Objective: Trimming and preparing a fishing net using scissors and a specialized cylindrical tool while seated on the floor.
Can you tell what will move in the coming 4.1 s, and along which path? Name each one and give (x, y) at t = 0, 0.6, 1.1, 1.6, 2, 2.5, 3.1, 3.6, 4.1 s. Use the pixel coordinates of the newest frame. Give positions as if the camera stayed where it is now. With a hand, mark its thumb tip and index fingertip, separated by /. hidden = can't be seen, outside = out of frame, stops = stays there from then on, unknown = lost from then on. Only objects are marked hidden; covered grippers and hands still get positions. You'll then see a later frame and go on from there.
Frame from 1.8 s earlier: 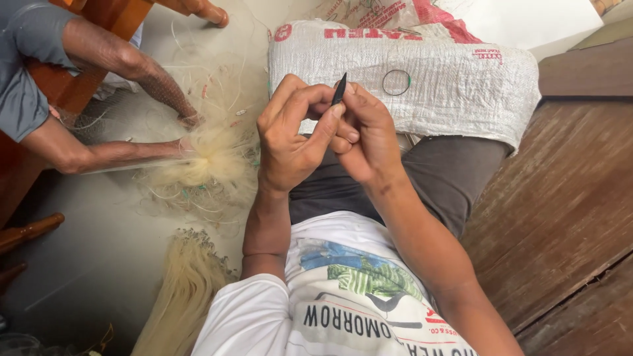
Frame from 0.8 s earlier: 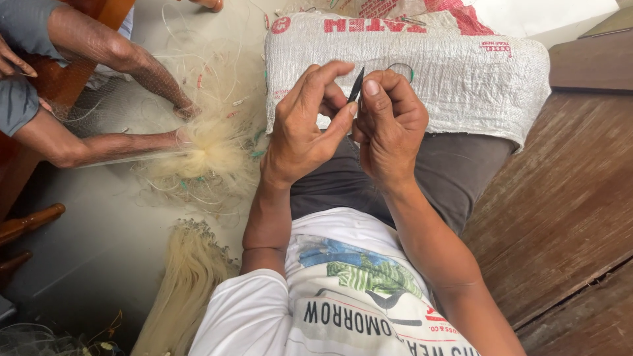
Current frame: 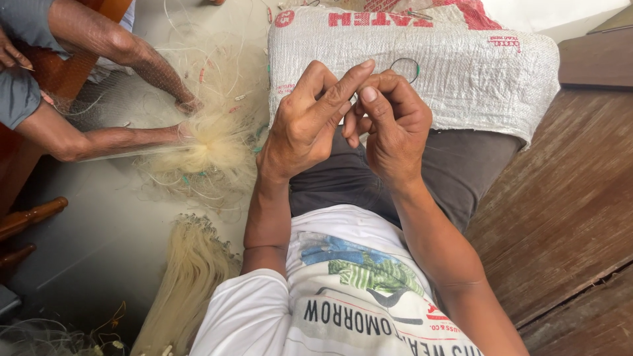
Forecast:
black netting needle: (346, 89) (343, 91) (345, 97) (339, 98) (337, 95) (344, 98) (358, 104) (329, 83) (328, 81)
left hand: (350, 103)/(373, 75) (345, 99)/(361, 70) (345, 107)/(352, 67) (342, 104)/(348, 68) (342, 101)/(344, 64) (347, 103)/(353, 69) (359, 117)/(370, 83) (333, 88)/(340, 71) (332, 84)/(331, 72)
right hand: (368, 94)/(362, 93) (367, 95)/(362, 99) (362, 92)/(359, 98) (367, 106)/(367, 114) (363, 118)/(358, 118) (402, 144)/(394, 143) (410, 176)/(400, 175) (408, 131)/(402, 128) (349, 75)/(342, 77)

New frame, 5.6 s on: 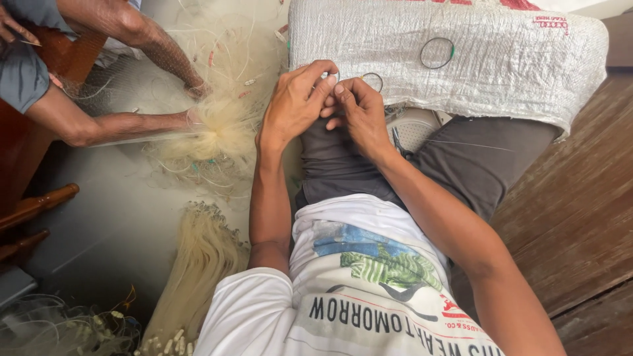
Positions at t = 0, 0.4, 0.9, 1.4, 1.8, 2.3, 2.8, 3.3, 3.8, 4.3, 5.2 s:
black netting needle: hidden (330, 92) (330, 93) (331, 100) (330, 102) (329, 105) (330, 104) (328, 101) (331, 101) (332, 101) (338, 112)
left hand: (330, 81)/(336, 69) (329, 76)/(335, 73) (328, 79)/(334, 77) (331, 86)/(338, 83) (329, 88)/(337, 84) (330, 92)/(336, 90) (330, 90)/(336, 89) (327, 86)/(334, 86) (330, 87)/(337, 87) (333, 85)/(341, 85) (334, 112)/(344, 85)
right hand: (339, 87)/(332, 95) (342, 90)/(336, 96) (340, 96)/(334, 102) (340, 103)/(336, 108) (340, 112)/(337, 113) (344, 107)/(341, 116) (338, 119)/(337, 130) (344, 119)/(342, 129) (362, 130)/(356, 133) (370, 146)/(362, 143) (366, 149)/(358, 140)

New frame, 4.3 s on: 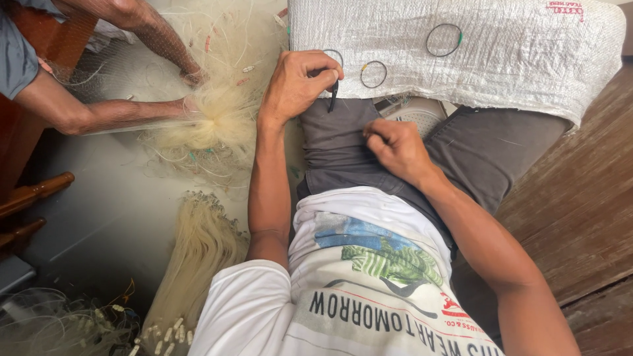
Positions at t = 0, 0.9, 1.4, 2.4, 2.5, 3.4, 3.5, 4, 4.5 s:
black netting needle: (333, 92) (339, 103) (341, 107) (359, 107) (358, 106) (360, 107) (359, 106) stops
left hand: (334, 75)/(342, 76) (335, 103)/(346, 76) (338, 92)/(342, 84) (355, 101)/(360, 92) (355, 100)/(360, 92) (355, 109)/(367, 85) (354, 109)/(366, 88) (351, 106)/(365, 94) (350, 109)/(366, 96)
right hand: (371, 139)/(364, 136) (367, 142)/(359, 132) (353, 117)/(352, 101) (366, 113)/(365, 112) (366, 114)/(365, 112) (370, 110)/(368, 110) (369, 109)/(367, 109) (370, 111)/(367, 112) (374, 115)/(374, 114)

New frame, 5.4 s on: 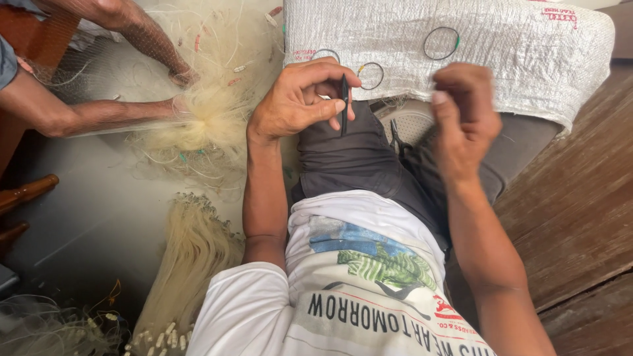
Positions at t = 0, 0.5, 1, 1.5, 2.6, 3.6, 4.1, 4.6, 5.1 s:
black netting needle: (344, 104) (350, 101) (347, 106) (345, 103) (342, 102) (339, 100) (335, 101) (337, 90) (346, 89)
black-handled scissors: (400, 144) (397, 129) hidden hidden (338, 166) (361, 184) (367, 181) (377, 161) (369, 125)
left hand: (342, 108)/(354, 84) (344, 104)/(350, 76) (342, 111)/(345, 86) (338, 107)/(343, 83) (337, 110)/(341, 84) (335, 105)/(341, 78) (331, 103)/(340, 73) (331, 88)/(340, 36) (340, 103)/(353, 59)
right hand: (435, 96)/(436, 84) (399, 145)/(405, 150) (396, 127)/(401, 124) (391, 138)/(390, 129) (353, 173)/(335, 166) (382, 184)/(359, 183) (389, 180)/(360, 175) (394, 178)/(372, 149) (375, 148)/(379, 115)

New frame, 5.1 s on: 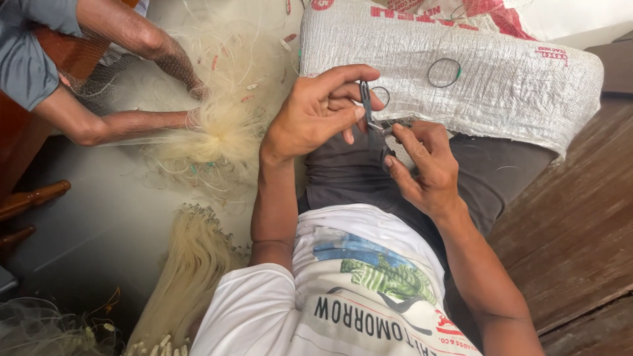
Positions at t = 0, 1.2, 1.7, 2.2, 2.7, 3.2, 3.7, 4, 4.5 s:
black netting needle: (366, 102) (363, 104) (368, 93) (367, 85) (370, 87) (374, 85) (376, 87) (379, 90) (371, 84)
black-handled scissors: (384, 136) (384, 131) (380, 144) (402, 151) (390, 139) (383, 131) stops
left hand: (359, 114)/(374, 75) (358, 129)/(386, 69) (356, 118)/(374, 59) (361, 100)/(369, 76) (359, 97)/(372, 71) (364, 92)/(366, 53) (364, 93)/(366, 58) (366, 95)/(367, 57) (363, 87)/(363, 80)
right hand: (387, 159)/(394, 129) (386, 150)/(394, 121) (390, 162)/(390, 137) (425, 172)/(400, 142) (403, 156)/(391, 123) (404, 154)/(377, 132) (411, 148)/(378, 132) stops

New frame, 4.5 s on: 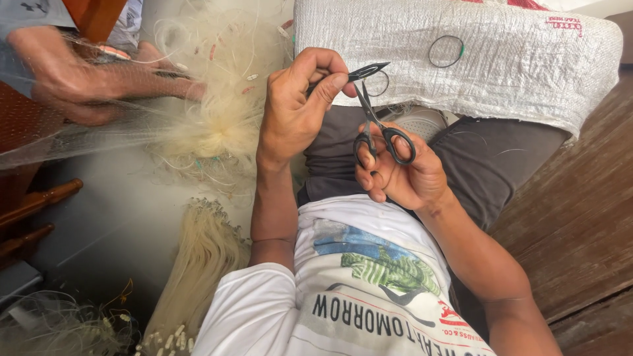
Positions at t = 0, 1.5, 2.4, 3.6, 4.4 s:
black netting needle: (354, 76) (370, 82) (334, 60) (332, 67) (345, 80)
black-handled scissors: (374, 122) (371, 117) (395, 144) hidden hidden
left hand: (345, 80)/(345, 73) (357, 90)/(359, 90) (330, 76)/(338, 49) (328, 95)/(332, 60) (344, 95)/(342, 81)
right hand: (400, 145)/(364, 128) (386, 141)/(365, 114) (410, 156)/(409, 141) (398, 142)/(403, 148) (350, 121)/(357, 86)

